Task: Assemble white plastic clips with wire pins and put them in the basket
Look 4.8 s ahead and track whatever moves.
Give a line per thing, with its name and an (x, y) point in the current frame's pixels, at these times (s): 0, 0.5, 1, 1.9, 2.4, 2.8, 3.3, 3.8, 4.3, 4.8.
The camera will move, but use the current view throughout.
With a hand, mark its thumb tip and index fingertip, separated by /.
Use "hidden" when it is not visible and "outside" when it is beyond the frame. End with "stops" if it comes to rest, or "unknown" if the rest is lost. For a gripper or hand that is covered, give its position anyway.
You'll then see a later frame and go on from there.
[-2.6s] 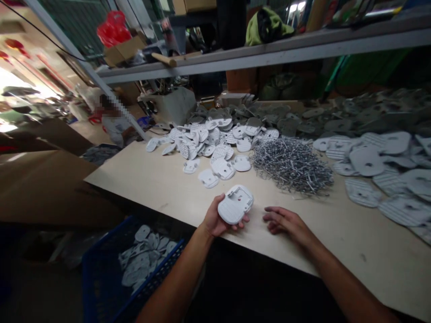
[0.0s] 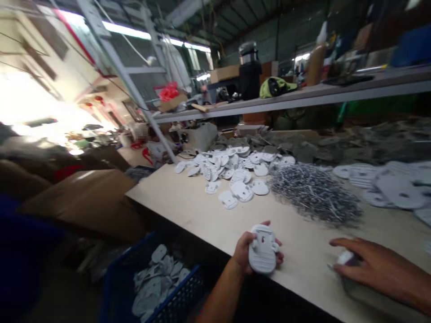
white ribbed plastic clip base: (263, 249) (250, 253) (259, 247) (272, 258) (270, 255) (273, 256) (268, 252) (269, 253) (265, 250) (252, 235)
white plastic clip top plate: (346, 261) (328, 260) (309, 260) (291, 256) (289, 260) (295, 258) (297, 256) (287, 257) (276, 249) (256, 230)
left hand: (256, 235)/(271, 222) (238, 240)/(257, 224) (256, 234)/(263, 222) (276, 249)/(276, 231) (274, 246)/(273, 229) (276, 250)/(277, 231) (273, 245)/(272, 227) (259, 230)/(276, 226) (259, 233)/(268, 227) (251, 227)/(254, 215)

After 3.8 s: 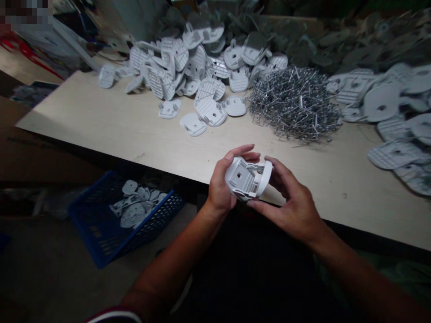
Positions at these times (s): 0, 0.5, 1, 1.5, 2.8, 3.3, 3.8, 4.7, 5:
white ribbed plastic clip base: (240, 178) (232, 173) (216, 158) (208, 154) (223, 161) (227, 163) (234, 162) (247, 166) (247, 166)
white plastic clip top plate: (263, 179) (250, 172) (226, 155) (217, 146) (226, 150) (229, 149) (234, 149) (246, 153) (246, 153)
left hand: (231, 153)/(253, 147) (229, 157)/(241, 149) (220, 153)/(225, 138) (213, 157)/(212, 141) (217, 162)/(222, 147) (217, 160)/(221, 147) (221, 156)/(220, 147) (224, 157)/(218, 151) (222, 158)/(218, 150)
right hand: (249, 205)/(267, 156) (239, 197)/(252, 151) (224, 179)/(227, 140) (225, 162)/(220, 145) (333, 127)/(336, 131) (328, 133)/(324, 139) (317, 155)/(311, 152) (330, 98)/(327, 100) (315, 121)/(312, 122)

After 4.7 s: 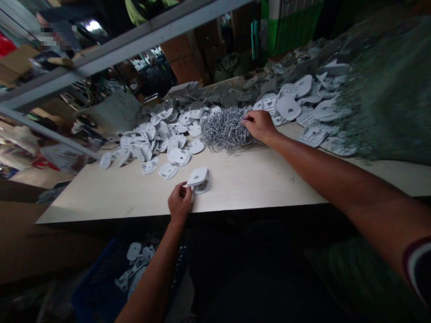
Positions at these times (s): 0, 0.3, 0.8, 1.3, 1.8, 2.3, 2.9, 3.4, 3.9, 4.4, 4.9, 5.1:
bent wire spring pin: hidden hidden (248, 145) (247, 163) (232, 186) (217, 203) (210, 198) (211, 197) (209, 197) (209, 194) (208, 190) (207, 188)
left hand: (190, 187)/(188, 183) (188, 188)/(187, 184) (188, 188)/(187, 184) (199, 190)/(193, 178) (223, 207)/(225, 203) (216, 204)/(217, 205) (208, 200)/(209, 203) (207, 198)/(209, 201) (204, 198)/(204, 192) (204, 194)/(204, 190) (203, 192)/(196, 177) (201, 189)/(201, 178)
right hand: (241, 121)/(243, 123) (239, 138)/(241, 139) (248, 141)/(248, 143) (247, 160)/(250, 161) (237, 187)/(239, 184) (213, 206)/(219, 202) (209, 195)/(214, 192) (210, 194)/(216, 191) (208, 193)/(215, 191) (211, 187)/(215, 184) (212, 187)/(214, 184) (213, 185)/(215, 179)

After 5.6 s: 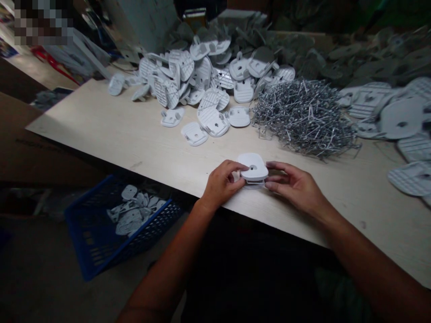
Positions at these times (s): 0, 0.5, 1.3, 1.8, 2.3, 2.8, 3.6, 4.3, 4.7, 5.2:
white ribbed plastic clip base: (252, 178) (252, 177) (252, 183) (167, 216) hidden hidden hidden hidden hidden hidden
white plastic clip top plate: (252, 166) (251, 166) (251, 167) (161, 199) hidden hidden hidden hidden hidden hidden
bent wire spring pin: (254, 182) (254, 179) (201, 194) (165, 205) hidden hidden hidden hidden hidden hidden
white ribbed plastic clip base: (213, 122) (213, 122) (213, 122) (213, 122) (213, 122) (213, 122) (213, 122) (203, 144) stops
white ribbed plastic clip half: (213, 101) (213, 101) (213, 101) (213, 101) (213, 101) (213, 101) (217, 104) (213, 123) (220, 124) (220, 124)
left hand: (241, 180)/(248, 170) (242, 178)/(246, 169) (244, 180)/(244, 168) (155, 210)/(153, 202) (125, 202)/(126, 197) (128, 192)/(127, 185) (221, 109)/(215, 95) (186, 120)/(192, 117) (195, 125)/(198, 120) (194, 124)/(198, 121)
right hand: (265, 185)/(265, 166) (262, 177)/(261, 164) (262, 175)/(261, 164) (264, 176)/(262, 165) (262, 176)/(263, 165) (261, 172)/(262, 163) (262, 169)/(261, 163) (263, 170)/(264, 168) (259, 171)/(261, 171) (252, 170)/(255, 172)

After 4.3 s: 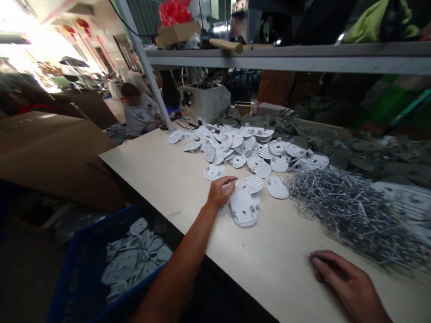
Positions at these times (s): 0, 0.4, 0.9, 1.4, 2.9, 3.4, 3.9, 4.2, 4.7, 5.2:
white ribbed plastic clip base: (245, 210) (244, 210) (244, 210) (244, 210) hidden (264, 235) (289, 260) outside outside (230, 322)
left hand: (234, 184)/(238, 181) (239, 188)/(242, 184) (239, 188)/(241, 184) (245, 191)/(246, 185) unknown
right hand: (316, 263)/(312, 257) (309, 263)/(309, 260) (302, 259)/(302, 260) (304, 260)/(301, 259) unknown

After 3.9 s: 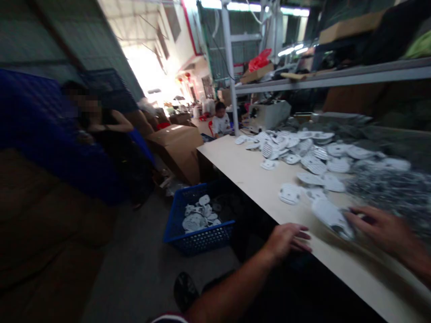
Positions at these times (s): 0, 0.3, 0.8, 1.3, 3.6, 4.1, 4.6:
white ribbed plastic clip base: (332, 218) (332, 263) (287, 256) (277, 238) (312, 242) stops
left hand: (307, 227)/(313, 232) (304, 223)/(338, 252) (282, 225)/(310, 239) (270, 213)/(286, 211) (312, 216)/(330, 217) stops
right hand: (347, 211)/(348, 215) (336, 243)/(324, 239) (298, 228)/(289, 219) (303, 210)/(299, 204) outside outside outside

